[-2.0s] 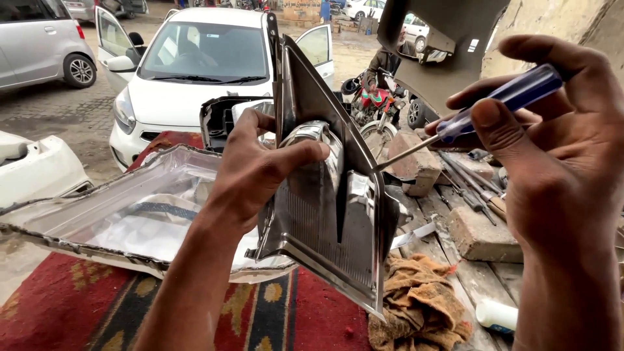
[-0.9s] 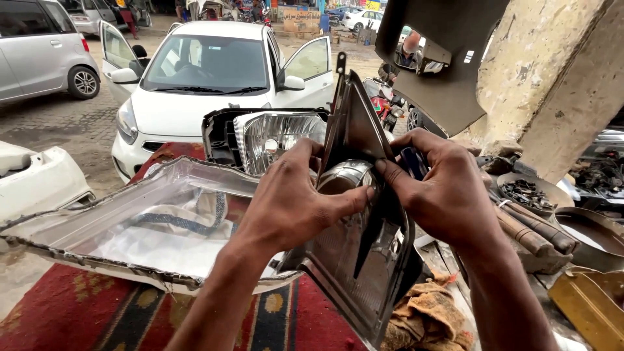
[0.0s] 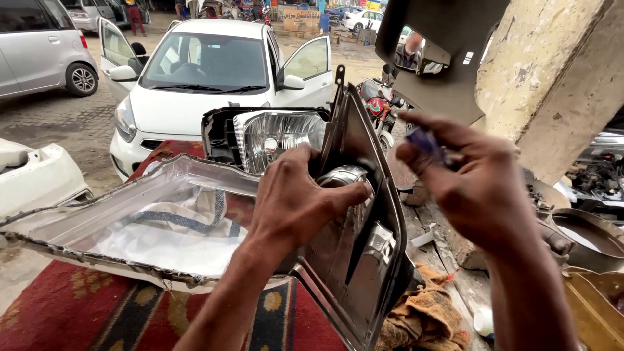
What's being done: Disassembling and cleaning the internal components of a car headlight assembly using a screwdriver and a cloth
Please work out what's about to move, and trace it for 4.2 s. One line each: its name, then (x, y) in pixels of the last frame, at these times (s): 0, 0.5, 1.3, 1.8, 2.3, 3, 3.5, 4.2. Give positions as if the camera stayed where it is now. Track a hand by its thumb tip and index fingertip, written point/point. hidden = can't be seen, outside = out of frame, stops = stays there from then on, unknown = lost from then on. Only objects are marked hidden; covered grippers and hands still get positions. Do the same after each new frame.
chrome headlight inner bezel with clear corner lens: (353, 224) (373, 227) (375, 226) (375, 234) (369, 221) (371, 235) (374, 234) (367, 210)
blue-handled screwdriver: (431, 151) (423, 154) (412, 160) (418, 169) (411, 182) (415, 197) (423, 199) (404, 162)
left hand: (367, 189)/(336, 172) (362, 173)/(357, 171) (360, 171)/(368, 165) (370, 178)/(374, 167) (360, 167)/(365, 166) (371, 184)/(372, 180) (370, 185)/(374, 183) (348, 154)/(354, 153)
right hand: (415, 147)/(407, 112) (406, 141)/(383, 175) (408, 169)/(394, 182) (413, 180)/(387, 175) (397, 164)/(397, 186) (401, 167)/(393, 187) (407, 168)/(406, 191) (377, 186)/(384, 192)

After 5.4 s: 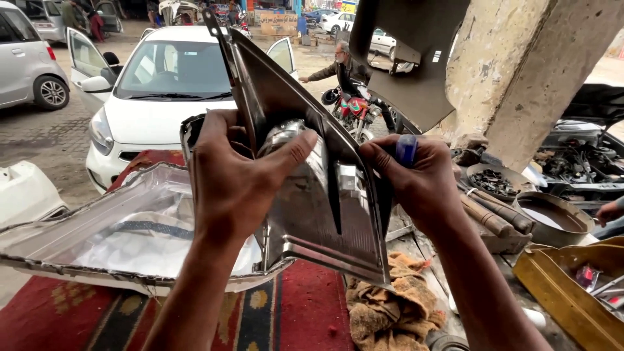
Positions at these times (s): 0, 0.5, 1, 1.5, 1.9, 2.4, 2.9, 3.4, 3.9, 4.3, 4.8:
chrome headlight inner bezel with clear corner lens: (307, 175) (271, 143) (278, 148) (279, 148) (282, 151) (292, 148) (289, 151) (276, 153) (266, 149) stops
blue-handled screwdriver: (406, 156) (374, 193) (378, 192) (380, 193) (382, 193) (385, 194) (380, 188) (416, 160) (380, 217) (378, 196) (375, 201)
left hand: (313, 140)/(265, 123) (265, 114)/(202, 116) (269, 111)/(206, 110) (269, 109)/(207, 104) (275, 112)/(212, 102) (283, 113)/(221, 101) (279, 113)/(219, 101) (268, 113)/(207, 108) (251, 108)/(191, 112) (250, 110)/(192, 110) (249, 108)/(193, 105)
right hand: (362, 151)/(359, 152) (347, 210)/(346, 206) (349, 209)/(348, 205) (352, 214)/(347, 205) (354, 218)/(352, 209) (363, 219)/(367, 207) (358, 196)/(360, 202) (415, 142)/(391, 132) (377, 226)/(356, 206) (382, 220)/(365, 201) (382, 219)/(367, 197)

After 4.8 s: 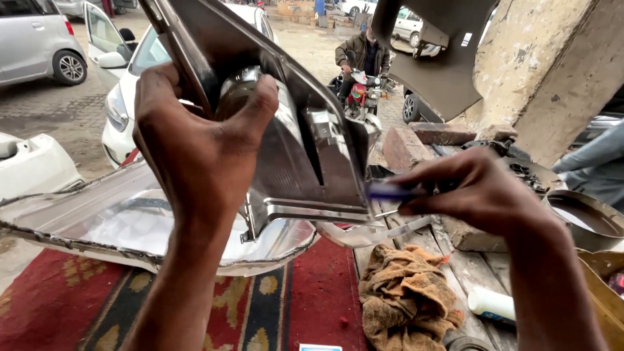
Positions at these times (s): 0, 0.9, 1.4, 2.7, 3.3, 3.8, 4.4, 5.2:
chrome headlight inner bezel with clear corner lens: (288, 132) (306, 129) (307, 128) (334, 161) (340, 174) (349, 198) (345, 206) (348, 205)
blue-handled screwdriver: (400, 192) (436, 164) (414, 177) (464, 149) (518, 130) (480, 96) (410, 163) (426, 149)
left hand: (271, 80)/(209, 74) (276, 79)/(219, 70) (275, 72)/(211, 70) (345, 123)/(290, 97) (350, 136)/(305, 113) (366, 161)/(328, 123) (368, 164)/(313, 136) (365, 166)/(337, 142)
right hand: (406, 212)/(391, 188) (434, 178)/(422, 169) (386, 199)/(392, 195) (452, 122)/(422, 127) (509, 131)/(503, 101) (475, 115)/(480, 68) (393, 167)/(391, 128) (406, 169)/(397, 136)

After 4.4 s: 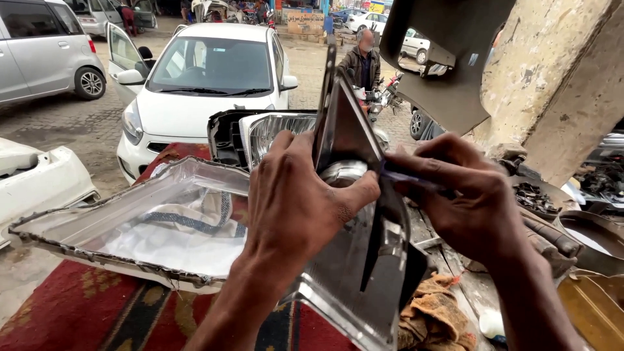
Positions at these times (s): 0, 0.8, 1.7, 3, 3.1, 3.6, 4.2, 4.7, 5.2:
chrome headlight inner bezel with clear corner lens: (356, 224) (359, 224) (357, 227) (361, 210) (365, 213) (384, 214) (346, 218) (310, 213) (278, 206)
blue-handled screwdriver: (419, 183) (435, 169) (425, 177) (445, 157) (438, 167) (432, 184) (391, 192) (441, 202) (466, 175)
left hand: (379, 183)/(326, 156) (376, 185)/(349, 162) (376, 186)/(352, 154) (362, 164)/(344, 133) (365, 161)/(351, 130) (371, 161)/(364, 112) (323, 153)/(341, 129) (321, 153)/(334, 137) (310, 151)/(311, 133)
right hand: (403, 187)/(401, 150) (416, 189)/(406, 157) (420, 186)/(413, 150) (437, 168)/(431, 132) (432, 169)/(425, 137) (423, 184)/(420, 202) (359, 198)/(366, 191) (432, 143)/(406, 160) (480, 137)/(437, 169)

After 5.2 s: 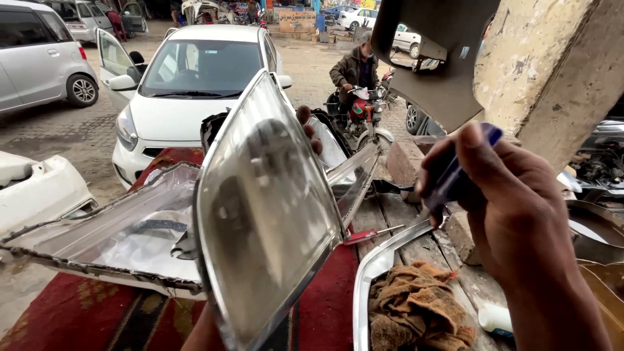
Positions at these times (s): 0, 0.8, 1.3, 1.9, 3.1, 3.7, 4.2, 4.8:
chrome headlight inner bezel with clear corner lens: (271, 210) (354, 221) (364, 227) (363, 233) (300, 214) (368, 198) (369, 188) (356, 199)
blue-handled screwdriver: (453, 175) (431, 200) (418, 196) (416, 196) (399, 195) (455, 171) (473, 172) (527, 160)
left hand: (301, 154)/(302, 135) (338, 168)/(335, 109) (358, 180)/(351, 113) (361, 186)/(364, 122) (324, 158)/(330, 151) (316, 196)/(336, 169) (278, 130)/(322, 150) (304, 135)/(303, 141)
right hand: (465, 137)/(425, 170) (390, 183)/(372, 166) (396, 200)/(377, 181) (402, 206)/(386, 195) (372, 207)/(356, 198) (433, 155)/(427, 159) (439, 137)/(445, 150) (585, 84)/(496, 132)

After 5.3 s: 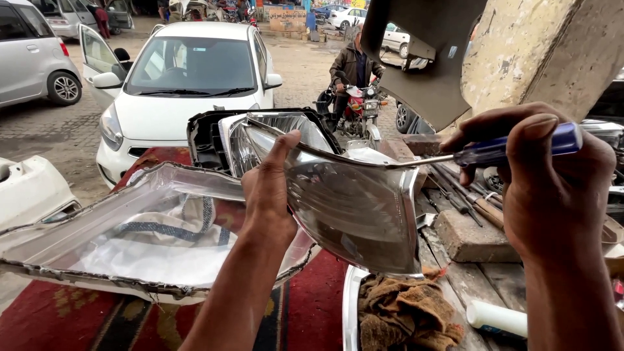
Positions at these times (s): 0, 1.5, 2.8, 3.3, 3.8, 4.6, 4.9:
chrome headlight inner bezel with clear corner lens: (346, 200) (348, 213) (326, 191) (332, 191) (319, 176) (303, 170) (324, 191)
blue-handled screwdriver: (483, 153) (472, 165) (440, 165) (428, 180) (438, 167) (480, 169) (463, 179)
left hand: (299, 136)/(300, 151) (317, 143)/(310, 152) (277, 133)/(274, 142) (274, 135)/(272, 139) (250, 129)/(262, 130) (237, 131)/(236, 135) (255, 136)/(257, 134)
right hand: (536, 110)/(469, 139) (491, 109)/(484, 135) (407, 145)/(408, 173) (439, 124)/(438, 154) (450, 126)/(437, 155) (483, 116)/(466, 171) (463, 129)/(482, 154)

